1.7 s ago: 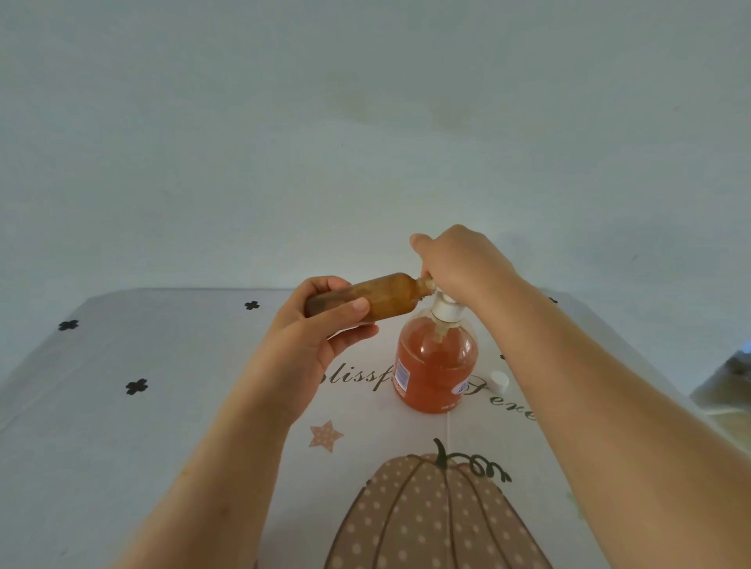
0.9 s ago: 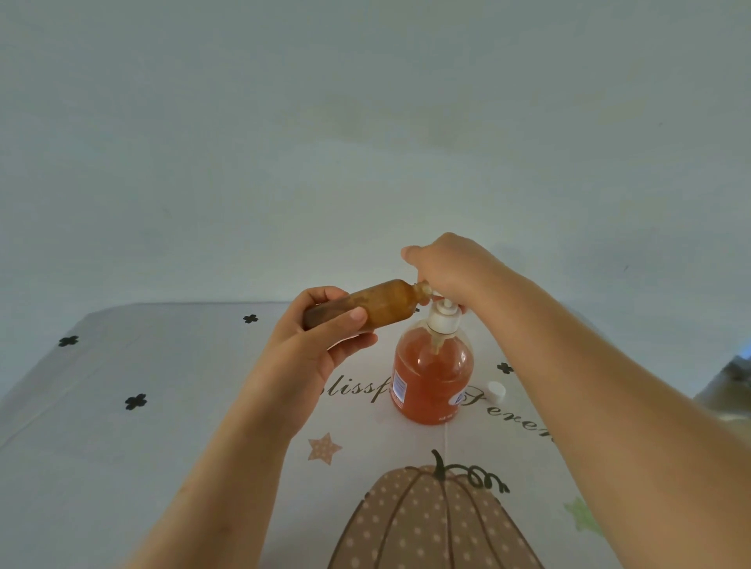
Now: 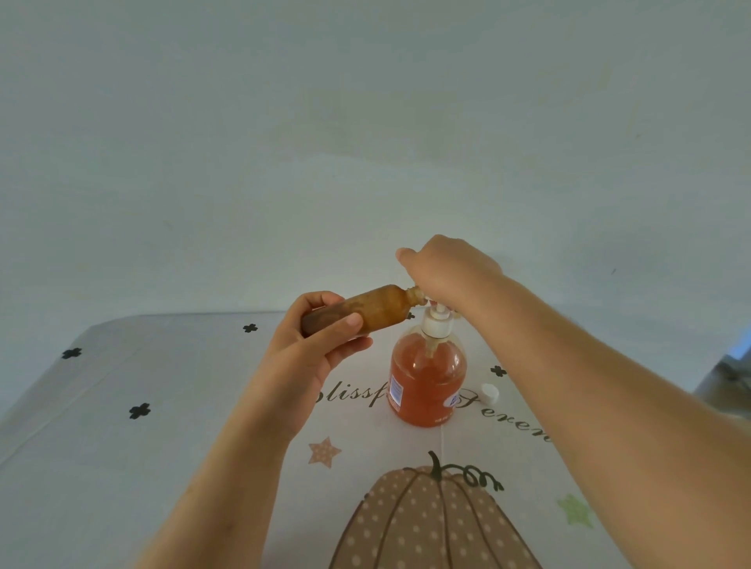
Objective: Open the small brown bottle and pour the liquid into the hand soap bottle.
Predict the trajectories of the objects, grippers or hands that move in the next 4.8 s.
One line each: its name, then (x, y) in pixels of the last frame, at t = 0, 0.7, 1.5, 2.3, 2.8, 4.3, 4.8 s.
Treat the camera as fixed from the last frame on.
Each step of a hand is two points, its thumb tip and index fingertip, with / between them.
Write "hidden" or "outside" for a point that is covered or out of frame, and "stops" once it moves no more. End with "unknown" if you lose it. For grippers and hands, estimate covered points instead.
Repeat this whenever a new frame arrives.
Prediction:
right hand: (412, 248)/(426, 284) (422, 284)/(419, 305) (408, 256)/(419, 291) (417, 279)/(414, 299) (408, 258)/(421, 288) (409, 262)/(415, 291) (407, 267)/(412, 295)

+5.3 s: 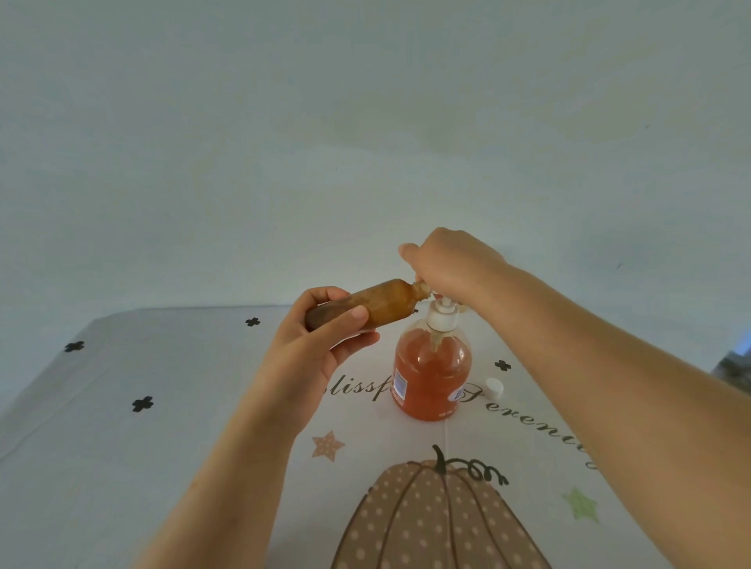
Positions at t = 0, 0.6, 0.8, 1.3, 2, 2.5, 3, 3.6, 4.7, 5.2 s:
right hand: (414, 247)/(426, 278) (421, 261)/(426, 285) (420, 260)/(424, 288) (405, 239)/(421, 278) (403, 241)/(414, 285) (408, 249)/(414, 281) (403, 226)/(416, 279) (404, 244)/(414, 286) (405, 241)/(416, 277) (404, 261)/(412, 289)

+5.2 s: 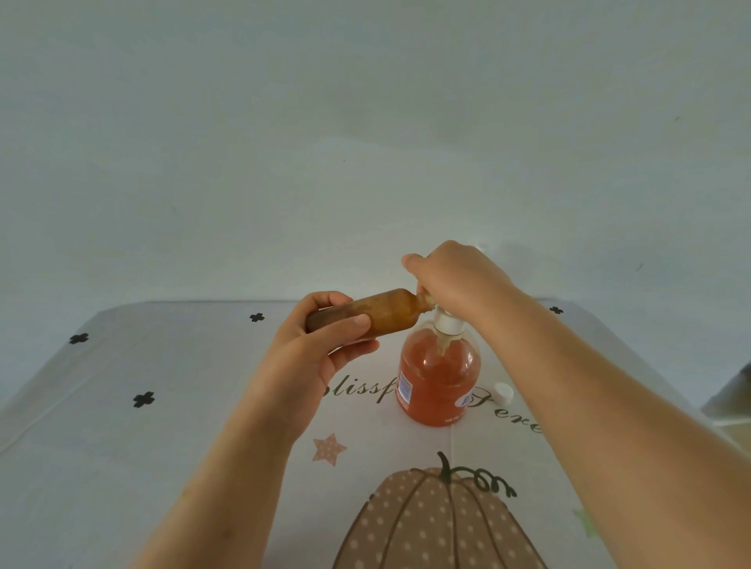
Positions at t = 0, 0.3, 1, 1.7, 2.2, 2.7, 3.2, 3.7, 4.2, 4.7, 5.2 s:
right hand: (413, 259)/(420, 288) (418, 254)/(422, 287) (418, 247)/(424, 280) (412, 259)/(417, 290) (429, 262)/(425, 282) (431, 270)/(433, 292) (433, 273)/(427, 293) (429, 255)/(418, 283) (426, 270)/(419, 289) (434, 284)/(425, 301) (426, 258)/(416, 281)

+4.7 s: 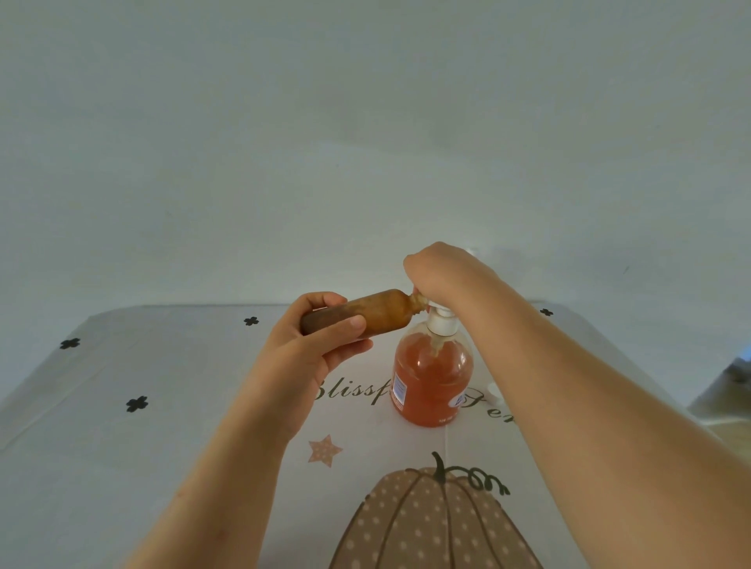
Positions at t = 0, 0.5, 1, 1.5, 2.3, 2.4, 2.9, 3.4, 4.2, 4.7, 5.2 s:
left hand: (360, 324)/(348, 306) (360, 316)/(346, 299) (365, 321)/(346, 305) (365, 316)/(349, 301) (360, 321)/(348, 305) (360, 322)/(347, 305) (364, 315)/(347, 294) (376, 323)/(350, 302) (370, 315)/(348, 298) (365, 318)/(352, 304) (362, 324)/(350, 310)
right hand: (427, 286)/(418, 303) (419, 261)/(410, 284) (431, 272)/(426, 292) (427, 254)/(417, 278) (424, 266)/(418, 289) (425, 267)/(418, 290) (422, 249)/(413, 277) (429, 264)/(422, 282) (428, 259)/(419, 279) (430, 258)/(424, 276) (424, 261)/(425, 277)

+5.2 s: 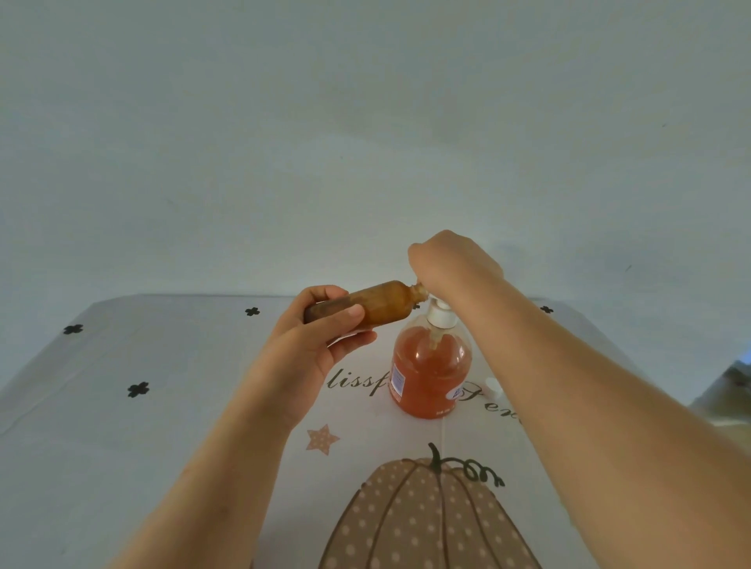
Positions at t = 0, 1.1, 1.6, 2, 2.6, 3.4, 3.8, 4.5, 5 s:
right hand: (425, 254)/(426, 271) (418, 256)/(415, 285) (425, 239)/(420, 272) (425, 236)/(423, 271) (423, 250)/(418, 282) (426, 237)/(422, 268) (434, 257)/(422, 278) (427, 220)/(424, 263) (423, 227)/(422, 270)

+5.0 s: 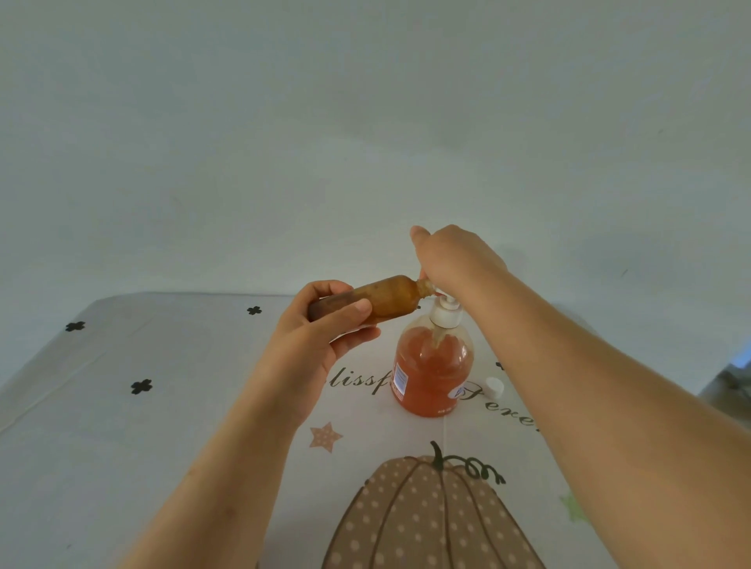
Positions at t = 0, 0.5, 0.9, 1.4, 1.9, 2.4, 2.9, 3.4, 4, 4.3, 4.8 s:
right hand: (426, 229)/(425, 271) (425, 238)/(422, 277) (425, 220)/(425, 265) (426, 237)/(423, 268) (422, 234)/(422, 275) (418, 227)/(423, 269) (426, 247)/(419, 268) (420, 238)/(420, 274) (421, 232)/(419, 271) (421, 258)/(417, 280) (420, 256)/(417, 279)

